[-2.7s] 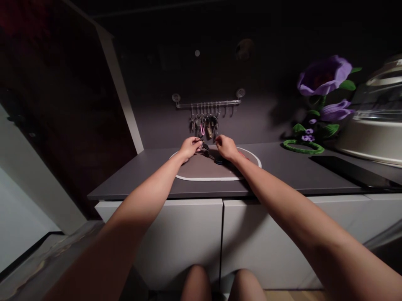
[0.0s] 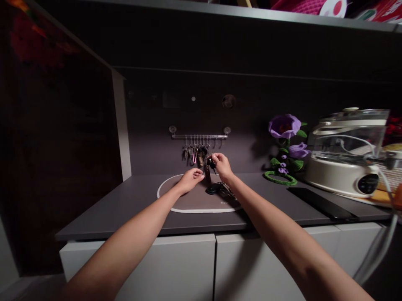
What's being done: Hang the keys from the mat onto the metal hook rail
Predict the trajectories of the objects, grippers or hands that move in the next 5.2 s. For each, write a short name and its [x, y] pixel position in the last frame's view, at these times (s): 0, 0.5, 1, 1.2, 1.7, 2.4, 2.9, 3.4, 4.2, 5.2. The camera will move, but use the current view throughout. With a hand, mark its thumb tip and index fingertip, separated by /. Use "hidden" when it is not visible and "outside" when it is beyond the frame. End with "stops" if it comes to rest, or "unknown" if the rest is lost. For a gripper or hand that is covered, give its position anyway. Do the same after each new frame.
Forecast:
keys with brown leather fob: [210, 168] [210, 160] [209, 154] [209, 155] [210, 156] stops
key bunch with dark green fob: [219, 191] [219, 191] [219, 191] [219, 191] [219, 191] [219, 191] [219, 191] [225, 189] [217, 184] [216, 178]
left hand: [204, 177]/[203, 174] [201, 175]/[202, 178] [201, 175]/[202, 178] [201, 175]/[202, 178] [200, 175]/[202, 178] [202, 176]/[203, 175] [216, 180]/[213, 177] [221, 191]/[212, 192] [213, 185]/[210, 179] [212, 172]/[209, 166]

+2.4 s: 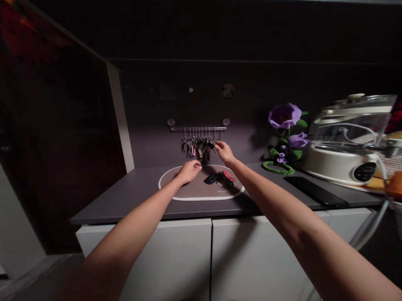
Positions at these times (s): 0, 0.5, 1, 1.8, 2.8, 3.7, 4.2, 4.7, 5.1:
key bunch with dark green fob: [217, 179] [217, 179] [219, 178] [212, 173] [210, 168] [216, 166] [219, 151] [218, 146] [216, 146]
left hand: [201, 167]/[202, 166] [214, 170]/[212, 168] [219, 181]/[211, 182] [211, 176]/[209, 170] [210, 163]/[207, 158] [215, 169]/[212, 163] [213, 164]/[209, 166] [211, 165]/[209, 170] [211, 165]/[209, 170]
right hand: [215, 145]/[214, 142] [222, 163]/[220, 160] [222, 167]/[218, 166] [220, 167]/[217, 166] [216, 163]/[215, 164] [220, 155]/[220, 159] [222, 139]/[222, 142] [220, 133]/[220, 138] [219, 134]/[219, 139]

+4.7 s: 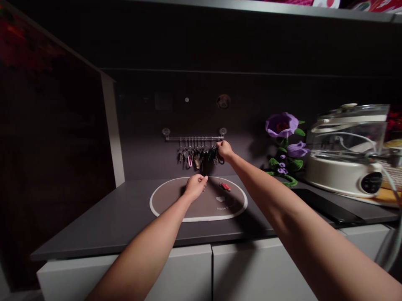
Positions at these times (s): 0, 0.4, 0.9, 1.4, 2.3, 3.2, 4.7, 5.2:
key with red tag: [225, 186] [225, 186] [225, 186] [225, 186] [225, 186] [223, 184] [222, 180] [223, 172]
left hand: [208, 177]/[206, 183] [208, 178]/[206, 183] [207, 178]/[206, 183] [207, 184]/[207, 184] [212, 187]/[212, 185] [219, 183]/[219, 184] [222, 174]/[221, 173] [215, 171]/[216, 179]
right hand: [217, 143]/[216, 147] [216, 144]/[216, 149] [216, 146]/[215, 150] [218, 151]/[216, 151] [228, 180]/[225, 179] [225, 181]/[223, 181] [223, 174]/[224, 175] [224, 165]/[225, 167]

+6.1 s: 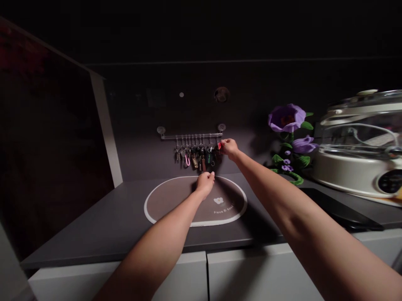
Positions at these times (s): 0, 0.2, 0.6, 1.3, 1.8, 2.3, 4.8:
keys with brown leather fob: [203, 161] [203, 161] [203, 161] [203, 161] [203, 161] [203, 161] [192, 189]
key bunch with dark green fob: [211, 156] [211, 156] [211, 156] [211, 156] [211, 156] [211, 156] [197, 178]
key with red tag: [220, 146] [220, 149] [220, 151] [223, 185] stops
small silver key bunch: [177, 156] [177, 156] [177, 156] [177, 156] [177, 156] [177, 156] [178, 178]
small metal key bunch: [182, 157] [182, 157] [182, 157] [182, 157] [182, 157] [182, 157] [181, 178]
keys with pink loop: [187, 160] [187, 160] [187, 160] [187, 160] [187, 160] [187, 160] [182, 183]
keys with tan fob: [195, 161] [195, 161] [195, 161] [195, 161] [195, 161] [195, 161] [186, 180]
keys with black fob: [199, 154] [199, 154] [199, 154] [199, 154] [199, 154] [199, 154] [190, 178]
left hand: [213, 172]/[214, 181] [213, 172]/[214, 181] [214, 173]/[214, 179] [198, 191]/[184, 161] [191, 211]/[174, 173] [183, 163]/[173, 155] [176, 172]/[178, 171]
right hand: [220, 140]/[221, 143] [220, 142]/[221, 144] [222, 147]/[222, 148] [211, 181]/[223, 158] [209, 203]/[219, 167] [217, 154]/[223, 149] [197, 167]/[195, 171]

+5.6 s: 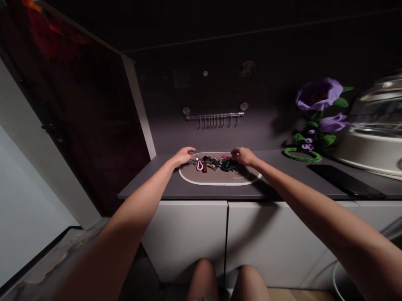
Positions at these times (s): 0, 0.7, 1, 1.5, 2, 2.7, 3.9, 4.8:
small silver key bunch: [192, 162] [192, 162] [192, 162] [192, 162] [192, 162] [189, 159] [197, 149] [198, 128]
left hand: [194, 159]/[196, 150] [189, 148]/[189, 167] [193, 146]/[192, 163] [190, 145]/[192, 147] [191, 157]/[193, 158] [189, 153]/[191, 156] stops
right hand: [230, 156]/[231, 155] [231, 147]/[233, 166] [225, 145]/[227, 164] [197, 146]/[196, 148] [196, 155]/[195, 156] [195, 157]/[194, 157] [196, 143]/[198, 145] [201, 125]/[201, 124]

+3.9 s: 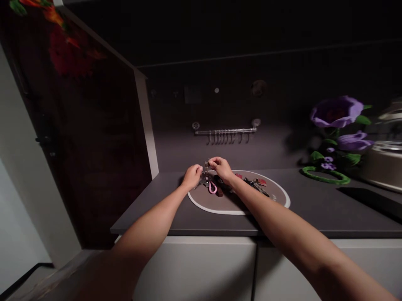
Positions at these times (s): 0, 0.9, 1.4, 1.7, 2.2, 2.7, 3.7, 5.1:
small silver key bunch: [207, 167] [208, 144] [210, 148] stops
small metal key bunch: [205, 182] [205, 182] [205, 182] [205, 182] [205, 182] [205, 182] [202, 179] [203, 170]
left hand: [201, 167]/[202, 172] [201, 170]/[202, 174] [200, 170]/[201, 174] [200, 170]/[202, 174] [201, 175]/[203, 175] [203, 182]/[204, 179] [199, 174]/[201, 177] [203, 165]/[203, 166]
right hand: [208, 160]/[209, 162] [211, 141]/[211, 140] [211, 144]/[212, 144] [210, 146]/[211, 145] [210, 159]/[210, 156] [210, 174]/[207, 173] [209, 174]/[206, 174] [209, 169]/[206, 169]

